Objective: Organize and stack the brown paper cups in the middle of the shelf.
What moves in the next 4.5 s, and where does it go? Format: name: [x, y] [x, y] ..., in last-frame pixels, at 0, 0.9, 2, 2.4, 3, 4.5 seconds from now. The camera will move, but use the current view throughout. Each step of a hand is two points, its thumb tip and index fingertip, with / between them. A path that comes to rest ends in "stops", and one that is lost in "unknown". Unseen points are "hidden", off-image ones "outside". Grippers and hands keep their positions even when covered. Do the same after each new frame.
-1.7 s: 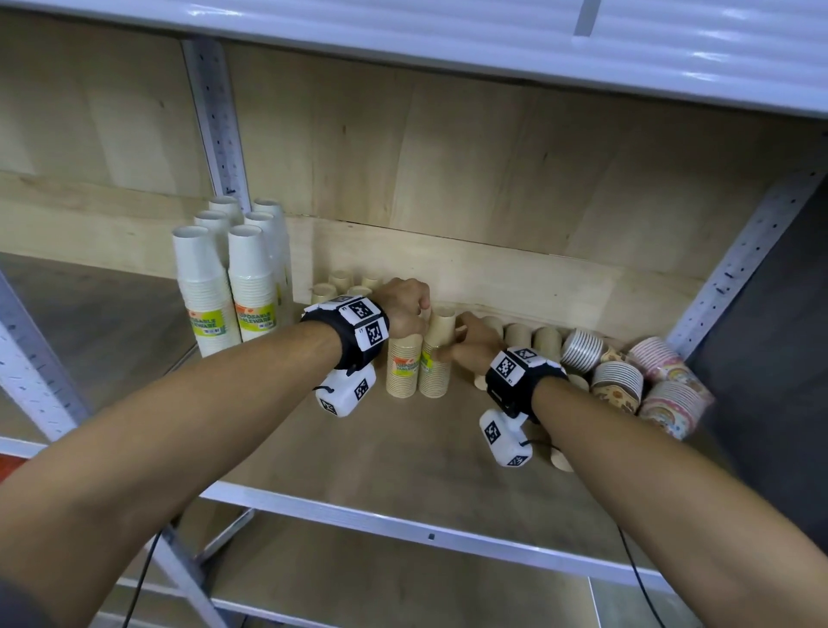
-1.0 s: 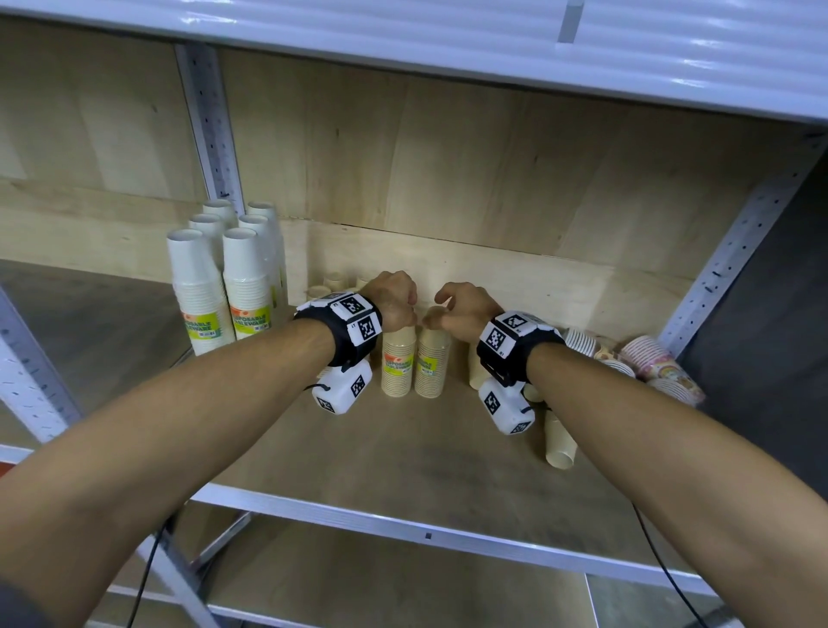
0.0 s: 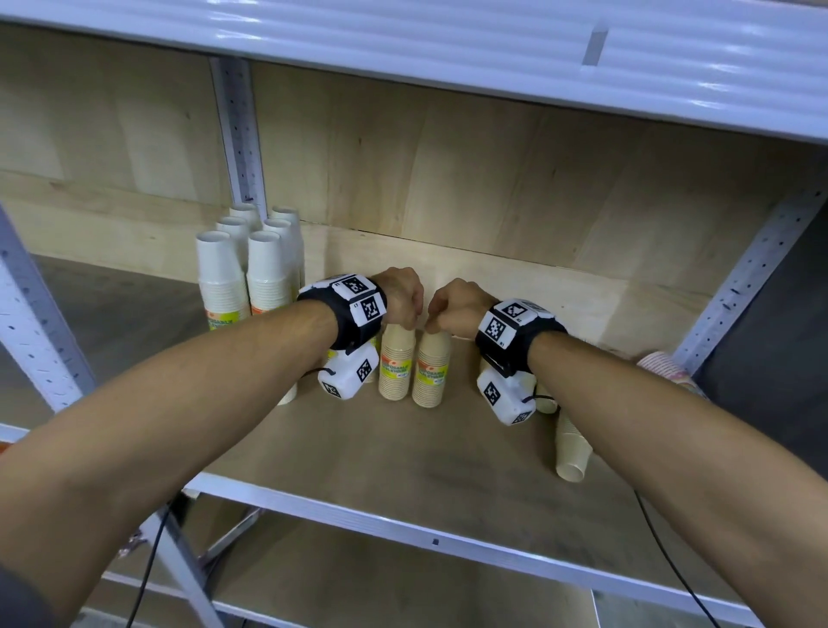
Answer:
stack of brown paper cups: [396, 363] [312, 375] [339, 330] stops
stack of brown paper cups: [431, 368] [356, 373] [373, 343] stops
stack of brown paper cups: [503, 357] [503, 357] [503, 357] [503, 357] [507, 341] [439, 383]
stack of brown paper cups: [572, 449] [572, 449] [572, 449] [572, 449] [578, 407] [474, 390]
left hand: [412, 324]/[416, 313] [340, 326]/[343, 317] [512, 358]/[507, 319] [511, 382]/[491, 350] [498, 386]/[495, 361] [459, 335]/[464, 325]
right hand: [427, 329]/[428, 318] [357, 338]/[363, 326] [548, 393]/[567, 374] [554, 432]/[593, 408] [557, 444]/[589, 415] [474, 356]/[476, 338]

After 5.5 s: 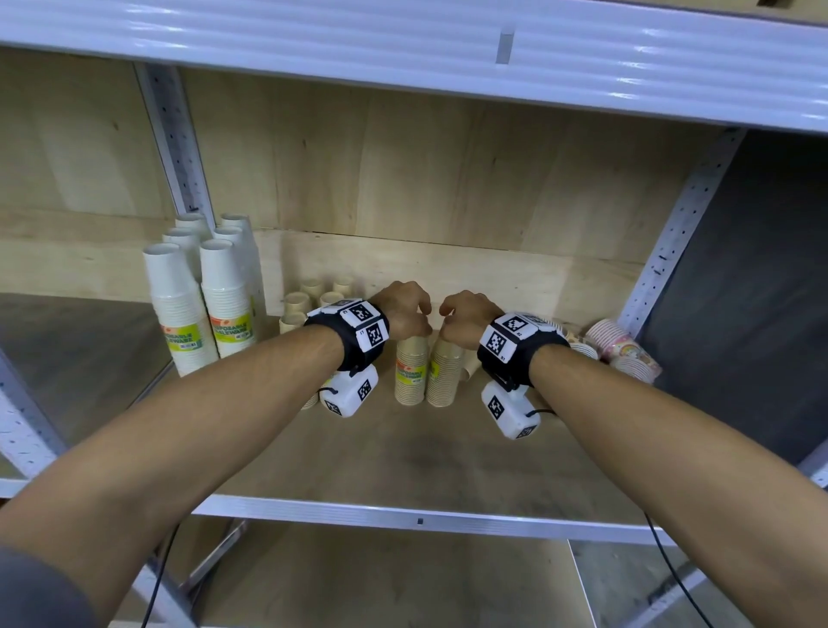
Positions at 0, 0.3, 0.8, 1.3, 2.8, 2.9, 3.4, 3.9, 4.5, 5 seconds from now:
stack of brown paper cups: [410, 369] [410, 368] [409, 368] [381, 372] [285, 392] [293, 380] stops
stack of brown paper cups: [444, 372] [443, 372] [442, 371] [417, 375] [326, 389] [333, 372] stops
left hand: [430, 325]/[428, 310] [426, 327]/[425, 314] [425, 327]/[428, 314] [395, 331]/[398, 319] [302, 336]/[311, 324] [324, 317]/[327, 303] [452, 297]/[448, 278] [489, 344]/[479, 321] [473, 358]/[474, 336] [475, 348]/[468, 335]
right hand: [449, 328]/[444, 311] [451, 333]/[450, 324] [445, 333]/[452, 332] [412, 336]/[417, 329] [323, 345]/[333, 328] [343, 334]/[349, 318] [482, 320]/[493, 306] [497, 363]/[515, 343] [496, 373]/[515, 344] [509, 358]/[516, 349]

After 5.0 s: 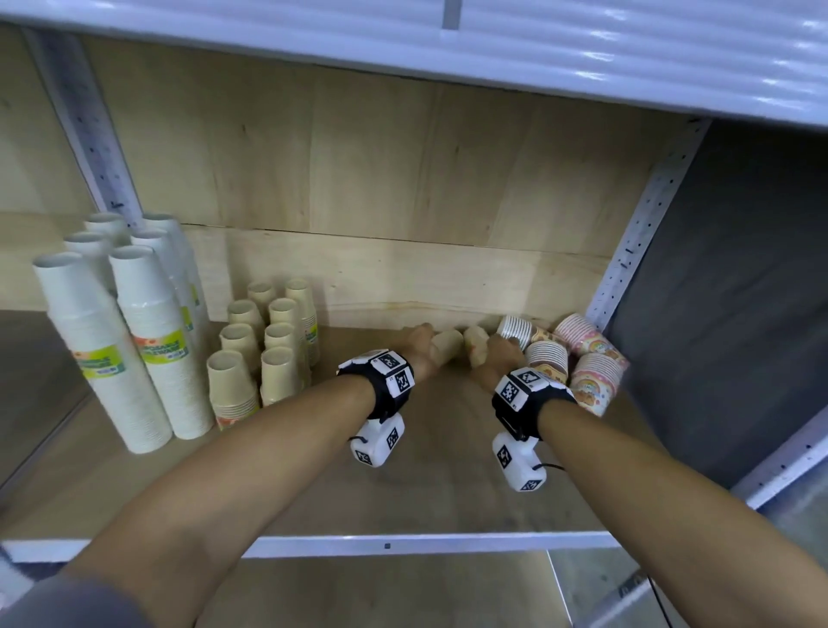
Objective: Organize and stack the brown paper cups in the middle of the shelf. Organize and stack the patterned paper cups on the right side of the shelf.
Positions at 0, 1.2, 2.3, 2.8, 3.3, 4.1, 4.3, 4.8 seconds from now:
stack of brown paper cups: [445, 346] [413, 395] [379, 418] [240, 479] [201, 479] [225, 458] stops
stack of brown paper cups: [476, 344] [450, 401] [433, 410] [321, 461] [259, 463] [278, 441] stops
left hand: [443, 352]/[435, 338] [424, 341]/[436, 330] [390, 360]/[394, 343] [249, 404]/[258, 384] [209, 419]/[221, 396] [406, 293]/[402, 276] [481, 304]/[475, 285] [553, 379]/[536, 348]
right hand: [478, 361]/[485, 351] [448, 356]/[440, 329] [421, 362]/[433, 356] [307, 415]/[312, 396] [241, 423]/[246, 399] [428, 316]/[438, 303] [504, 324]/[517, 316] [554, 373]/[576, 356]

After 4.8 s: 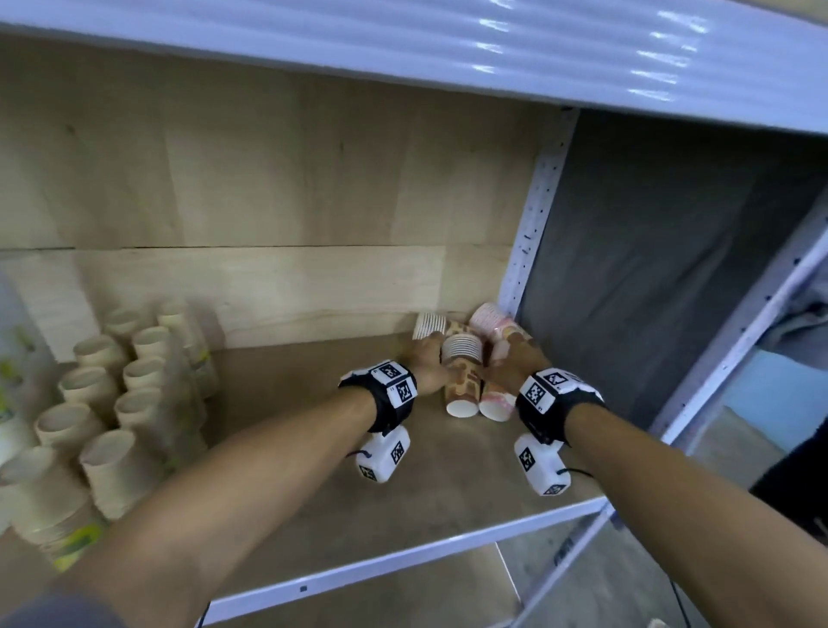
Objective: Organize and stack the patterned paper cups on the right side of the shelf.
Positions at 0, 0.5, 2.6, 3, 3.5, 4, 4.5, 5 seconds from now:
stack of brown patterned cups: [462, 374] [467, 368] [246, 431] [257, 419] stops
stack of pink patterned cups: [498, 391] [511, 363] [329, 415] stops
stack of brown patterned cups: [437, 326] [437, 326] [437, 326] [437, 326] [493, 455] [499, 457] [450, 433] [415, 386]
stack of pink patterned cups: [498, 325] [498, 325] [498, 325] [498, 325] [498, 325] [487, 402] [486, 394] [474, 401]
left hand: [466, 374]/[449, 344] [488, 399]/[453, 349] [263, 379]/[260, 362] [349, 334]/[345, 315] [519, 472]/[489, 427] [508, 477]/[493, 431] [430, 460]/[448, 415] [420, 431]/[414, 388]
right hand: [469, 366]/[490, 345] [491, 390]/[528, 357] [297, 376]/[301, 338] [385, 360]/[387, 324] [495, 401]/[497, 364] [500, 422]/[493, 399] [498, 403]/[496, 379] [471, 380]/[468, 348]

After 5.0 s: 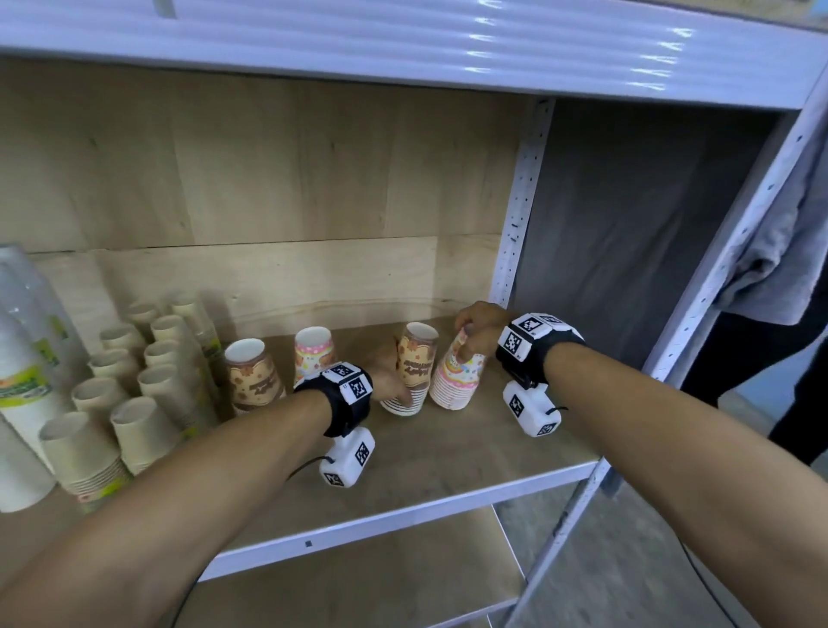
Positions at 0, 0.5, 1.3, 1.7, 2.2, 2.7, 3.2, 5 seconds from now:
stack of brown patterned cups: [254, 375] [254, 375] [254, 375] [254, 375] [254, 375] [254, 375] [254, 375] [327, 351]
stack of pink patterned cups: [313, 355] [313, 355] [313, 355] [313, 355] [313, 355] [313, 355] [313, 355] [380, 340]
stack of brown patterned cups: [411, 369] [413, 373] [411, 379] [405, 340] [393, 306] [397, 312] [396, 308] hidden
stack of pink patterned cups: [458, 372] [456, 380] [454, 372] [443, 327] [434, 290] [434, 295] [436, 294] hidden
left hand: [413, 406]/[408, 368] [416, 397]/[411, 365] [424, 346]/[424, 335] [414, 311]/[412, 295] [404, 282]/[401, 266] [402, 278]/[400, 273] [402, 269]/[401, 254] [317, 330]/[321, 318]
right hand: [460, 357]/[458, 329] [450, 347]/[452, 334] [451, 337]/[460, 327] unknown

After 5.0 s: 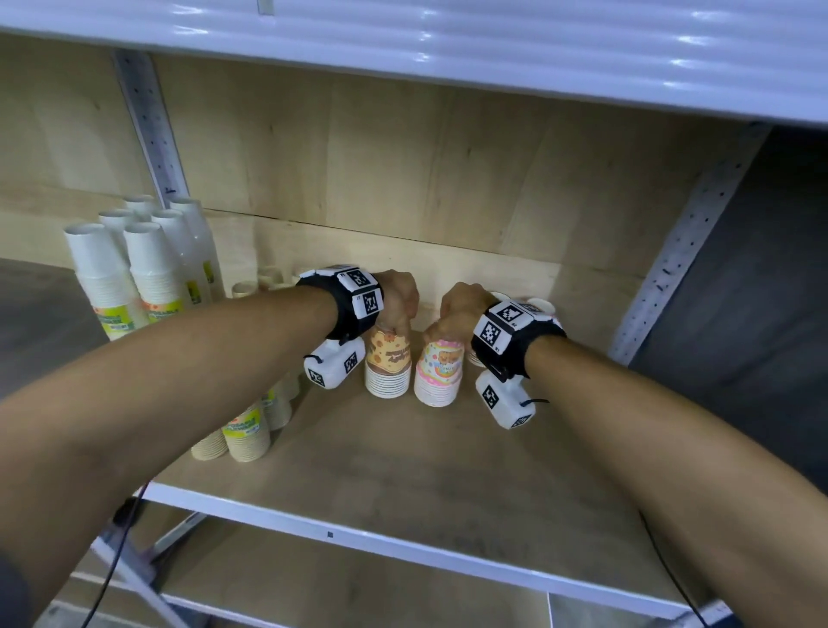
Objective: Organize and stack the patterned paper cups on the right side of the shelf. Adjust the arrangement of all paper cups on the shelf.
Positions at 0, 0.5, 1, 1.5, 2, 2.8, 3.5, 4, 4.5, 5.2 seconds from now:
stack of brown paper cups: [208, 445] [208, 445] [208, 445] [208, 445] [208, 445] [208, 445] [159, 443] [168, 449] [273, 416] [375, 306]
stack of brown paper cups: [246, 431] [246, 431] [246, 431] [246, 431] [246, 431] [246, 431] [230, 425] [243, 427] [343, 395] [421, 318]
stack of brown patterned cups: [388, 361] [473, 353] [499, 356] [502, 357] [486, 371] stops
stack of pink patterned cups: [439, 370] [527, 368] [540, 365] [547, 361] [529, 385] stops
left hand: [401, 332]/[408, 321] [487, 326]/[487, 312] [512, 336]/[510, 324] [516, 338]/[509, 326] [498, 308]/[482, 296] [324, 290]/[306, 277] [189, 378]/[197, 350] [195, 373]/[208, 356] [290, 349]/[293, 335] [386, 277]/[384, 268]
right hand: [424, 339]/[446, 328] [510, 338]/[524, 323] [527, 333]/[546, 327] [519, 315]/[545, 329] [509, 299]/[540, 304] [338, 300]/[364, 291] [187, 377]/[215, 365] [221, 383]/[227, 365] [333, 352]/[337, 340] [424, 283]/[425, 275]

